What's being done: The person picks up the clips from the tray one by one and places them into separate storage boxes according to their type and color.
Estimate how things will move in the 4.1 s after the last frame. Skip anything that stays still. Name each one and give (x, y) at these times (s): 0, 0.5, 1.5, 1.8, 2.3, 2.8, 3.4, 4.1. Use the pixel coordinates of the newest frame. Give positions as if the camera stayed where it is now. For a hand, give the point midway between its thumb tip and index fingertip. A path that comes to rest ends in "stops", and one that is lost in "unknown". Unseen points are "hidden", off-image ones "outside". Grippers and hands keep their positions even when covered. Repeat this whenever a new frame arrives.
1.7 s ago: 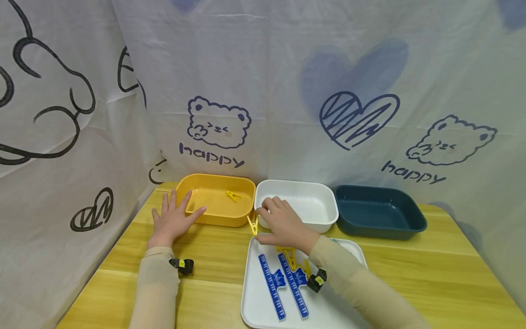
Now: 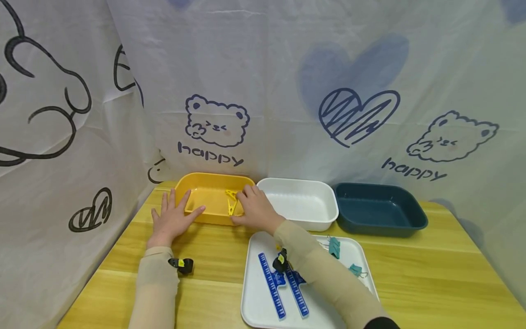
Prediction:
right hand: (234, 205) (230, 198) (231, 201) (233, 204) (232, 205) (227, 195) (226, 194) (230, 197)

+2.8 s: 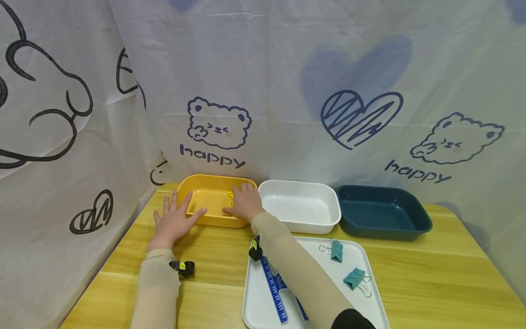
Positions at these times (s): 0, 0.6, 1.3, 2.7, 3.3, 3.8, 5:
right hand: (229, 197) (228, 196) (232, 199) (259, 219) (274, 232) (290, 240) (305, 268)

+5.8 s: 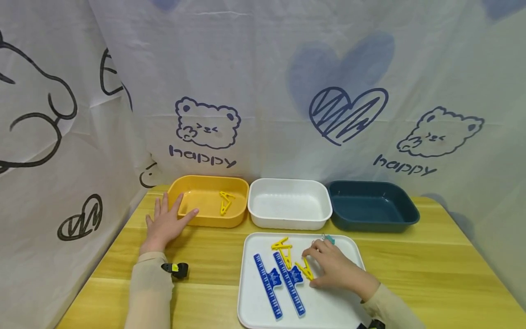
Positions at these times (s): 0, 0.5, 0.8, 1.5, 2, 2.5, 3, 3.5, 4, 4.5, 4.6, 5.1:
yellow clothespin: (307, 271) (307, 270) (307, 270) (306, 262) (304, 260) (302, 257) (295, 251) (286, 247) (278, 244) (261, 243) (258, 244) (245, 236)
right hand: (301, 265) (303, 265) (304, 266) (303, 256) (300, 255) (298, 251) (291, 245) (283, 241) (276, 239) (260, 238) (257, 236) (245, 230)

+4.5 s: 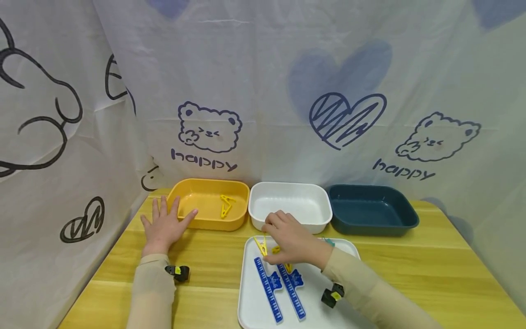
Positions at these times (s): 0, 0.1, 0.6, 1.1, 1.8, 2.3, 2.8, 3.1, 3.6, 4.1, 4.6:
yellow clothespin: (262, 246) (259, 247) (246, 238) (236, 230) (229, 219) (225, 211) (221, 206) (219, 205) (215, 207) (215, 208) (217, 213)
right hand: (260, 240) (257, 239) (246, 233) (237, 227) (231, 217) (228, 209) (223, 206) (222, 205) (218, 206) stops

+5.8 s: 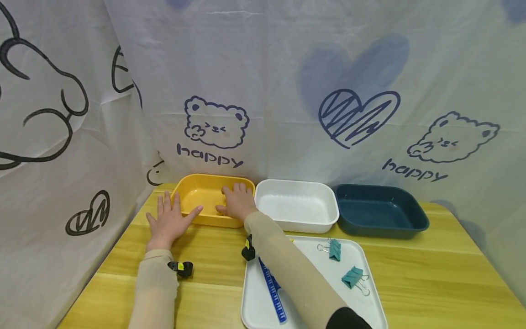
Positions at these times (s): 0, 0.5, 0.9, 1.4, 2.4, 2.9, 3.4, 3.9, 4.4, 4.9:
right hand: (220, 197) (221, 195) (225, 196) (231, 198) (246, 215) (261, 225) (275, 238) (285, 250) (286, 254) (291, 252)

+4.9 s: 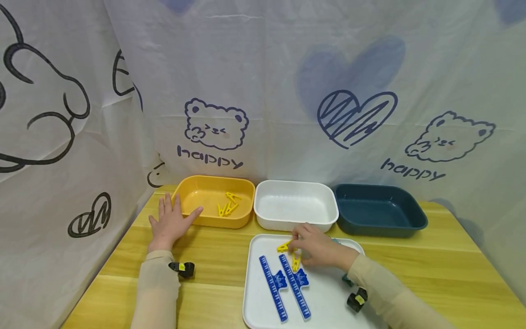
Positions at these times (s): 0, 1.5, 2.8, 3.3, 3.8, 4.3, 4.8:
yellow clothespin: (296, 262) (291, 244) (259, 228) (247, 220) (240, 211) (237, 206) (230, 200)
right hand: (291, 252) (291, 241) (260, 225) (250, 219) (243, 211) (238, 204) (232, 201)

